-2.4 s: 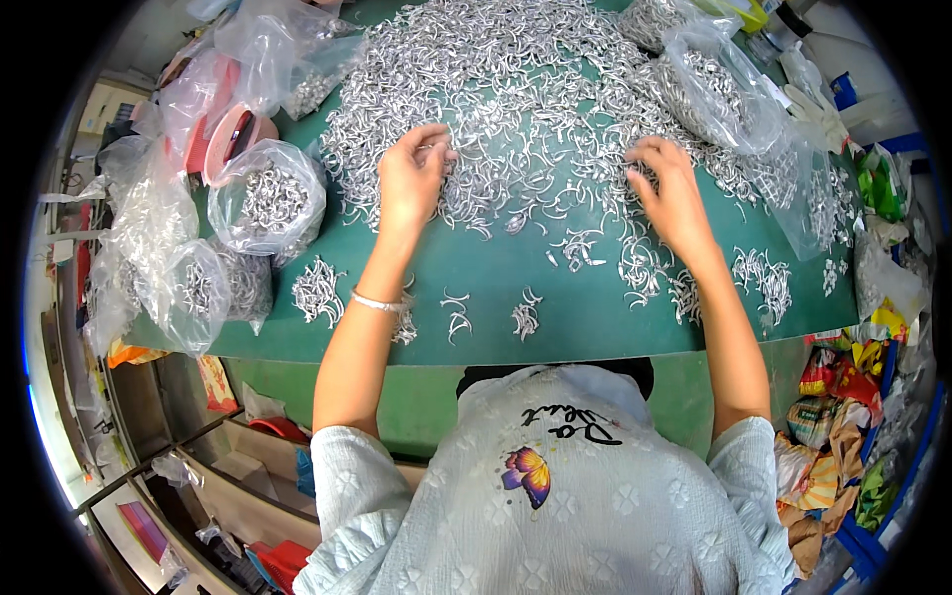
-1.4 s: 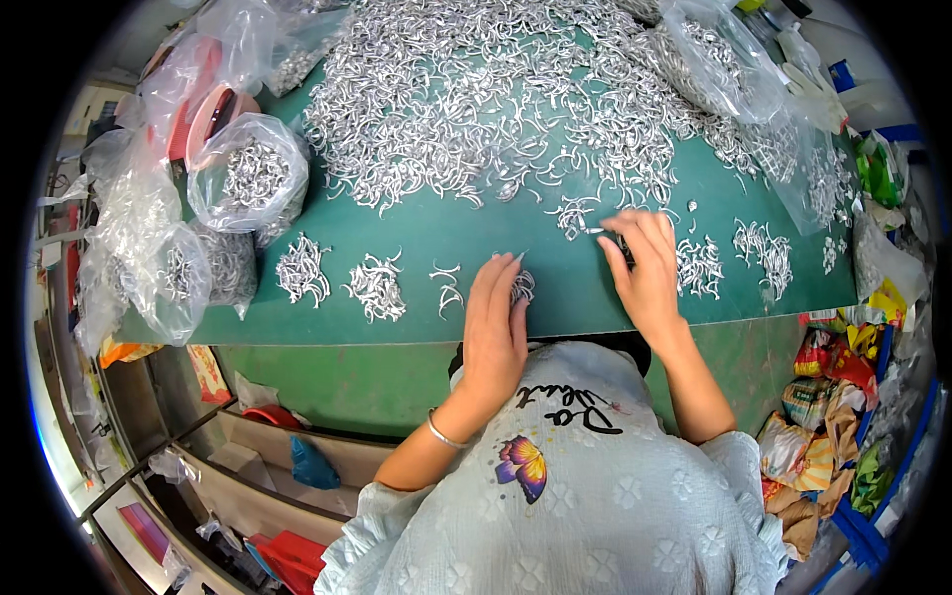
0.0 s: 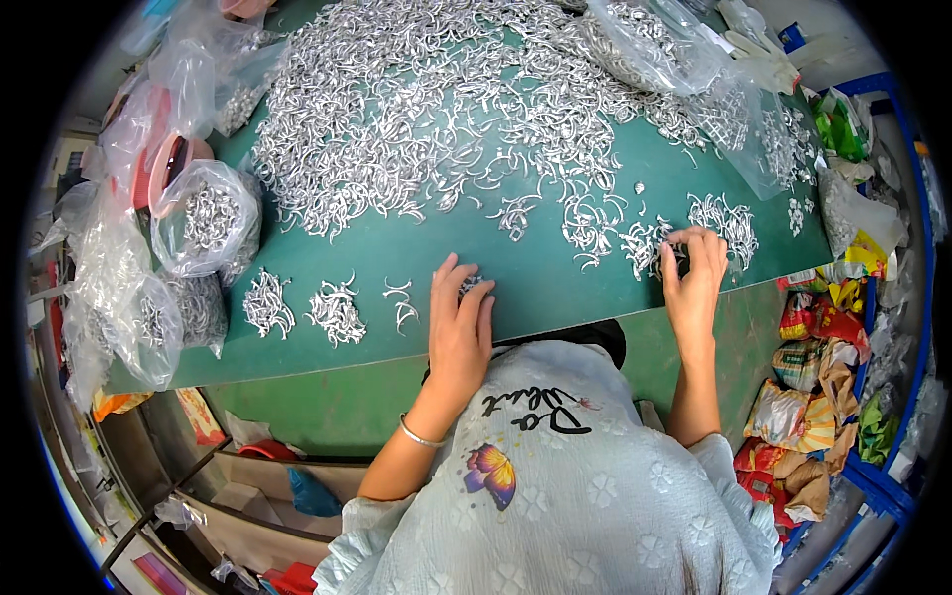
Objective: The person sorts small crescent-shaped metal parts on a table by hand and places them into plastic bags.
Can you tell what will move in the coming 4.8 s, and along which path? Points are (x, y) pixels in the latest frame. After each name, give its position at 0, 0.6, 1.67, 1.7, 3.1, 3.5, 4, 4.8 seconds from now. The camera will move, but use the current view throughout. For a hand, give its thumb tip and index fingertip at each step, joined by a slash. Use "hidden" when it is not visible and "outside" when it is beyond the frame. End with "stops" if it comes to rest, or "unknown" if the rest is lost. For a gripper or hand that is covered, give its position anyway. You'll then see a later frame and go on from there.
left hand: (491, 301)/(491, 279) (571, 237)/(576, 217) (564, 223)/(565, 208) (562, 224)/(564, 207) (496, 215)/(498, 185) (502, 221)/(499, 185) (501, 217)/(501, 186) (514, 247)/(512, 215)
right hand: (663, 244)/(670, 238) (634, 229)/(638, 221) (633, 219)/(632, 214) (636, 221)/(635, 215) (610, 174)/(613, 157) (561, 180)/(555, 152) (596, 177)/(591, 158) (626, 225)/(627, 215)

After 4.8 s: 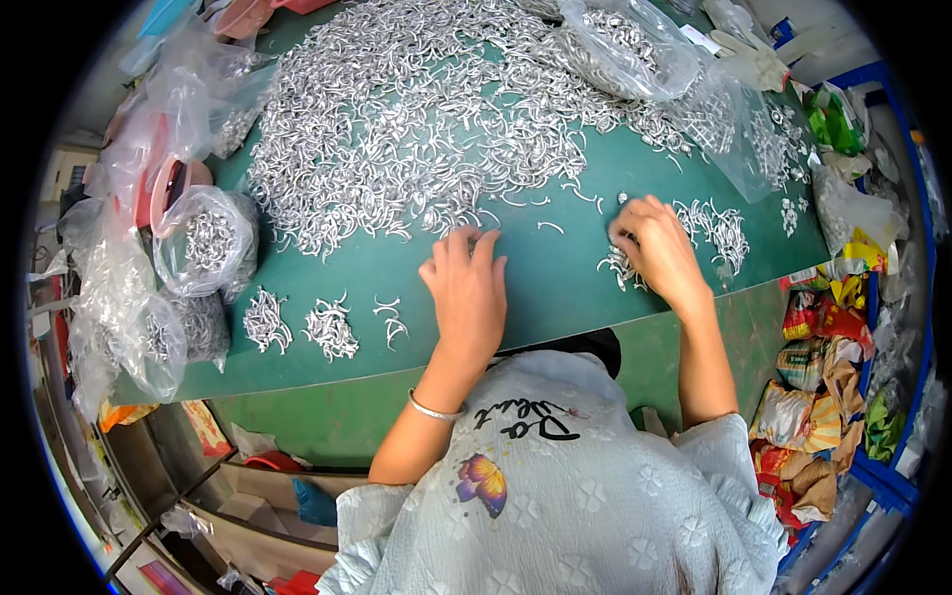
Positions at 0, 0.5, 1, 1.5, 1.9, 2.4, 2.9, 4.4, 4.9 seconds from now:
left hand: (501, 262)/(498, 230) (527, 231)/(536, 218) (519, 247)/(527, 227) (525, 258)/(533, 242) (553, 280)/(563, 267) (522, 252)/(536, 234) (531, 258)/(535, 238) (483, 281)/(486, 263) (494, 317)/(496, 303)
right hand: (613, 236)/(613, 225) (575, 197)/(579, 182) (568, 216)/(575, 211) (600, 212)/(600, 200) (614, 215)/(613, 201) (593, 232)/(598, 229) (594, 259)/(598, 246) (531, 306)/(533, 301) (537, 279)/(537, 269)

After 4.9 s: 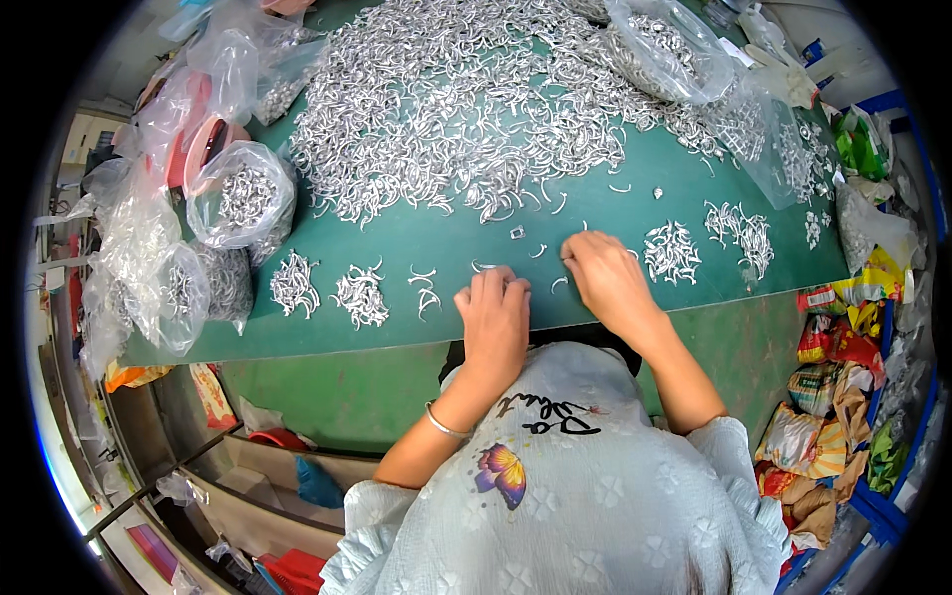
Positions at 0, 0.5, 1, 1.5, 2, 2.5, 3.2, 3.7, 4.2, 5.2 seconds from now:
left hand: (526, 301)/(530, 286) (532, 297)/(534, 274) (569, 267)/(573, 240) (563, 247)/(569, 224) (562, 258)/(563, 234) (572, 283)/(573, 257) (395, 326)/(381, 309) (420, 311)/(408, 289) (448, 305)/(449, 278) (431, 320)/(438, 286)
right hand: (571, 266)/(572, 256) (573, 294)/(581, 280) (685, 228)/(693, 229) (632, 255)/(642, 246) (638, 249)/(643, 241) (632, 253)/(634, 252) (414, 257)/(416, 246) (431, 259)/(428, 252) (458, 246)/(457, 243) (455, 268)/(435, 256)

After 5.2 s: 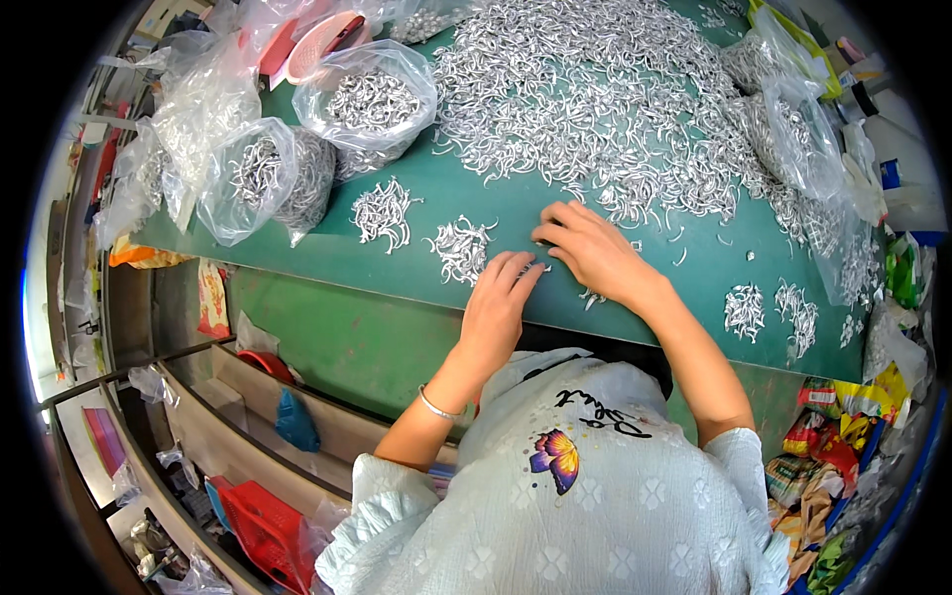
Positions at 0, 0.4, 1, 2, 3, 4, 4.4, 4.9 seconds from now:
bunch of crescent metal parts: (461, 250) (461, 250) (461, 250) (461, 250) (461, 250) (484, 305) (492, 338) (496, 354)
left hand: (516, 297)/(537, 266) (523, 281)/(536, 256) (520, 303)/(551, 264) (482, 294)/(482, 277) (523, 287)/(529, 271) (475, 282)/(512, 272) (502, 302)/(517, 308) (502, 318)/(537, 313)
right hand: (559, 254)/(546, 236) (596, 262)/(593, 251) (587, 294)/(584, 255) (531, 280)/(522, 231) (558, 246)/(547, 211) (486, 340)/(464, 312) (496, 364)/(487, 347) (506, 373)/(491, 362)

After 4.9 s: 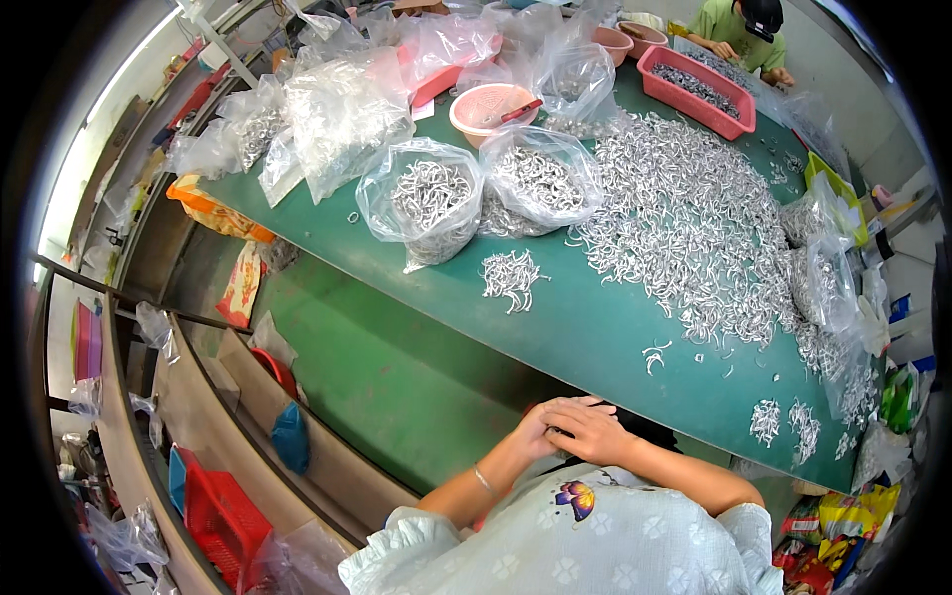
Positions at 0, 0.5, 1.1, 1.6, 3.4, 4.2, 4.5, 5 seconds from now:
bunch of long crescent metal parts: (510, 278) (510, 278) (510, 278) (510, 278) (535, 291) (511, 350) (516, 360) (521, 337)
bunch of crescent metal parts: (562, 427) (553, 359) hidden hidden hidden hidden hidden hidden
left hand: (570, 399)/(599, 401) (572, 311)/(608, 307) (519, 134)/(521, 123) (517, 167)/(521, 139) (517, 277)/(510, 252) (499, 359)/(475, 338) (507, 358)/(484, 338) (511, 321)/(499, 296)
right hand: (563, 447)/(555, 434) (562, 371)/(548, 357) (569, 163)/(573, 152) (566, 159)/(566, 163) (555, 263)/(546, 248) (512, 347)/(500, 335) (513, 341)/(498, 345) (521, 303)/(505, 318)

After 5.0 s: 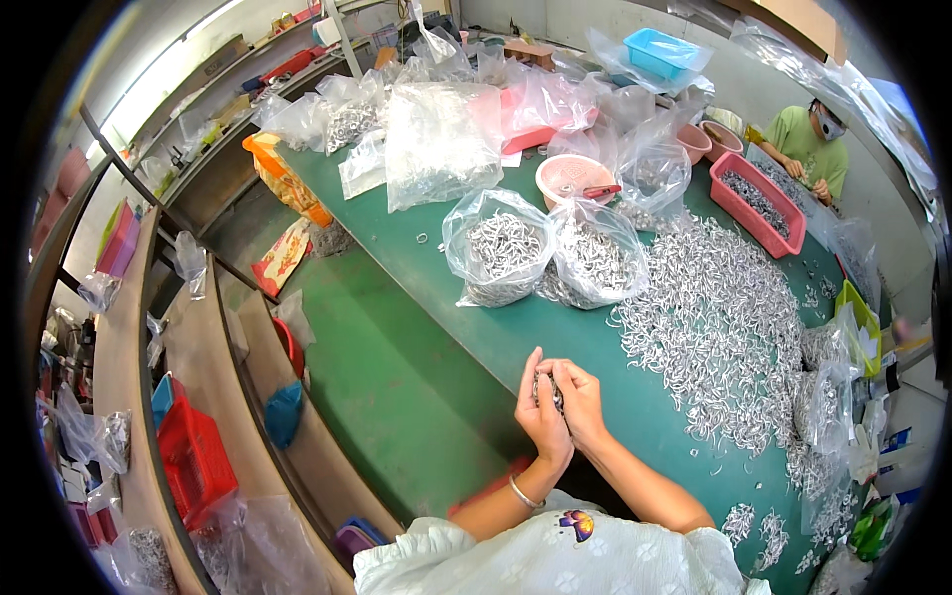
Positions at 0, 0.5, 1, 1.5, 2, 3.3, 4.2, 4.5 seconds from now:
bunch of long crescent metal parts: (547, 391) (504, 213) hidden hidden hidden hidden hidden hidden
left hand: (542, 375)/(537, 350) (483, 180)/(494, 174) (458, 219)/(453, 215) (457, 198)/(459, 201) (477, 277)/(445, 252) (700, 533)/(730, 514) (755, 535)/(776, 514) (704, 584)/(707, 588)
right hand: (555, 362)/(537, 370) (512, 172)/(489, 185) (535, 234)/(546, 232) (542, 215)/(547, 219) (544, 395)/(554, 386) (767, 549)/(776, 544) (765, 539)/(777, 519) (755, 535)/(769, 512)

